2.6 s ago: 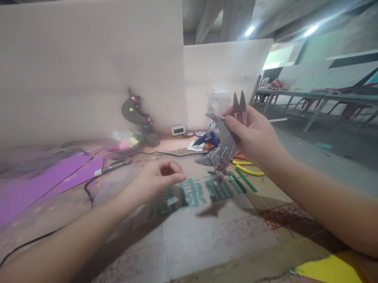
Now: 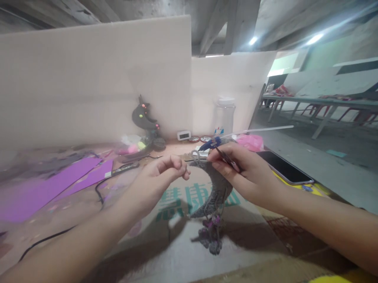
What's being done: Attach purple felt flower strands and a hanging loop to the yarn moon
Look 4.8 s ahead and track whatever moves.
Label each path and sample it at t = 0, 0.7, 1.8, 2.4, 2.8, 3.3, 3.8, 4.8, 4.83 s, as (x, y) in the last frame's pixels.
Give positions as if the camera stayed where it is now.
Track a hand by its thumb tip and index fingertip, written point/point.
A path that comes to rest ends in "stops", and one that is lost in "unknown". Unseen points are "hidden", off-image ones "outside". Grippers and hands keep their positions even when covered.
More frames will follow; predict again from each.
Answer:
gray yarn moon ornament with purple flowers: (217, 195) (207, 195) (202, 212) (203, 215) (205, 210) (208, 206) (207, 206) (208, 203) (206, 203)
small thread snips: (226, 158) (221, 161) (206, 178) (205, 180) (208, 178) (205, 172) (204, 172) (214, 166) (212, 168)
left hand: (186, 167)/(181, 171) (187, 169)/(187, 179) (193, 178)/(187, 191) (194, 180)/(189, 192) (191, 174)/(187, 186) (192, 171)/(191, 187) (191, 171)/(189, 186) (186, 167)/(187, 181) (186, 167)/(187, 181)
right hand: (214, 163)/(209, 161) (217, 175)/(207, 159) (209, 180)/(196, 167) (208, 183)/(198, 173) (212, 181)/(202, 167) (210, 176)/(202, 163) (211, 174)/(202, 166) (202, 172)/(208, 177) (201, 172)/(207, 179)

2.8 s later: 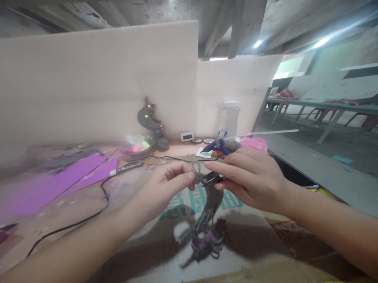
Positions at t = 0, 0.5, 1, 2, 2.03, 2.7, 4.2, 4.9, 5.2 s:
small thread snips: (213, 178) (210, 173) (209, 173) (218, 168) (217, 169) (212, 181) (211, 182) stops
left hand: (196, 174)/(192, 186) (198, 171)/(196, 187) (196, 171)/(194, 186) (191, 167)/(192, 181) (191, 168)/(192, 181) (194, 180)/(192, 185) (193, 179)/(192, 171) (194, 182)/(192, 183) (194, 184)/(197, 180)
right hand: (218, 182)/(208, 167) (215, 177)/(207, 164) (216, 175)/(207, 167) (206, 173)/(212, 178) (205, 173)/(211, 180) (202, 183)/(209, 190) (203, 184)/(209, 189) (203, 188)/(207, 191) (203, 188)/(207, 191)

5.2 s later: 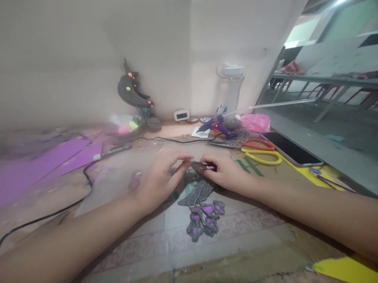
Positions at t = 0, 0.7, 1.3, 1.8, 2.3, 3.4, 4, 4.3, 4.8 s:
gray yarn moon ornament with purple flowers: (201, 192) (202, 189) (199, 193) (200, 194) (204, 193) (205, 196) (202, 199) (201, 198) (200, 202)
small thread snips: (207, 166) (212, 162) (210, 157) (203, 162) (214, 164) (215, 177) (212, 185) (212, 185) (211, 188)
left hand: (188, 166)/(191, 161) (179, 155)/(183, 152) (186, 158)/(186, 169) (186, 158)/(185, 171) (188, 161)/(189, 170) (191, 163)/(191, 170) (192, 164)/(192, 173) (193, 166)/(194, 171) (192, 169)/(189, 176)
right hand: (199, 170)/(203, 173) (200, 165)/(207, 171) (206, 162)/(202, 153) (205, 165)/(202, 159) (203, 165)/(206, 171) (208, 171)/(194, 167) (206, 171)/(197, 169) (205, 170)/(198, 169) (204, 174)/(196, 173)

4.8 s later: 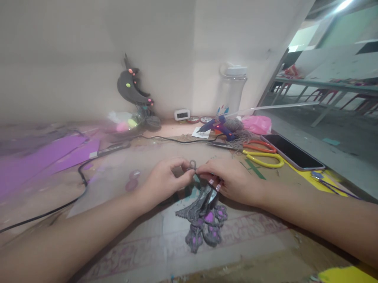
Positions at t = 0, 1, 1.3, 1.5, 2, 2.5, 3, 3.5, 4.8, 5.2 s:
small thread snips: (212, 191) (214, 188) (214, 184) (215, 182) (213, 185) (213, 187) (213, 187) (212, 189) (214, 180) (213, 184)
right hand: (205, 176)/(197, 175) (210, 174)/(202, 175) (210, 173)/(201, 172) (212, 172)/(202, 171) (209, 175)/(197, 174) (210, 176)/(204, 177) (206, 176)/(196, 173) (207, 176)/(196, 174) (212, 174)/(204, 172) (208, 176)/(203, 176)

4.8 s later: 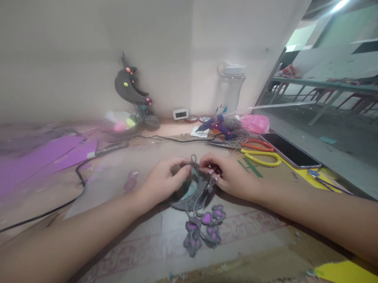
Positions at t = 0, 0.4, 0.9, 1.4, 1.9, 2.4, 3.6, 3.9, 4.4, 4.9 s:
small thread snips: (213, 178) (211, 183) (214, 173) (216, 171) (209, 169) (201, 165) stops
left hand: (191, 167)/(193, 172) (193, 168)/(190, 175) (190, 161)/(188, 173) (188, 159)/(183, 172) (187, 158)/(183, 171) (188, 159)/(183, 171) stops
right hand: (211, 173)/(203, 171) (206, 175)/(201, 175) (208, 170)/(202, 167) (202, 180)/(207, 171) (201, 179)/(199, 163) (202, 169)/(200, 160) stops

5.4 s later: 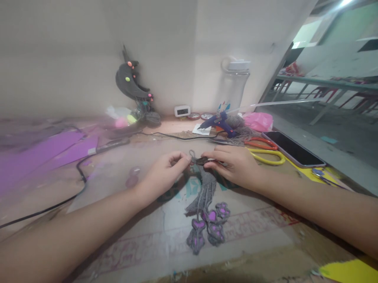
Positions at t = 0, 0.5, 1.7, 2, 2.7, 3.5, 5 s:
gray yarn moon ornament with purple flowers: (205, 196) (205, 196) (206, 194) (206, 194) (206, 194) (196, 197) (214, 203)
small thread snips: (205, 161) (205, 161) (207, 158) (206, 157) (210, 157) (206, 170) (220, 168)
left hand: (191, 157)/(187, 170) (192, 158)/(188, 170) (190, 156)/(190, 166) (191, 155)/(192, 163) (194, 169)/(190, 166) (191, 168)/(190, 164) (195, 167)/(193, 172)
right hand: (206, 165)/(203, 158) (206, 165)/(204, 159) (204, 164)/(202, 154) (204, 163)/(203, 154) (204, 163)/(209, 158) (201, 181)/(204, 172) (214, 169)/(199, 169)

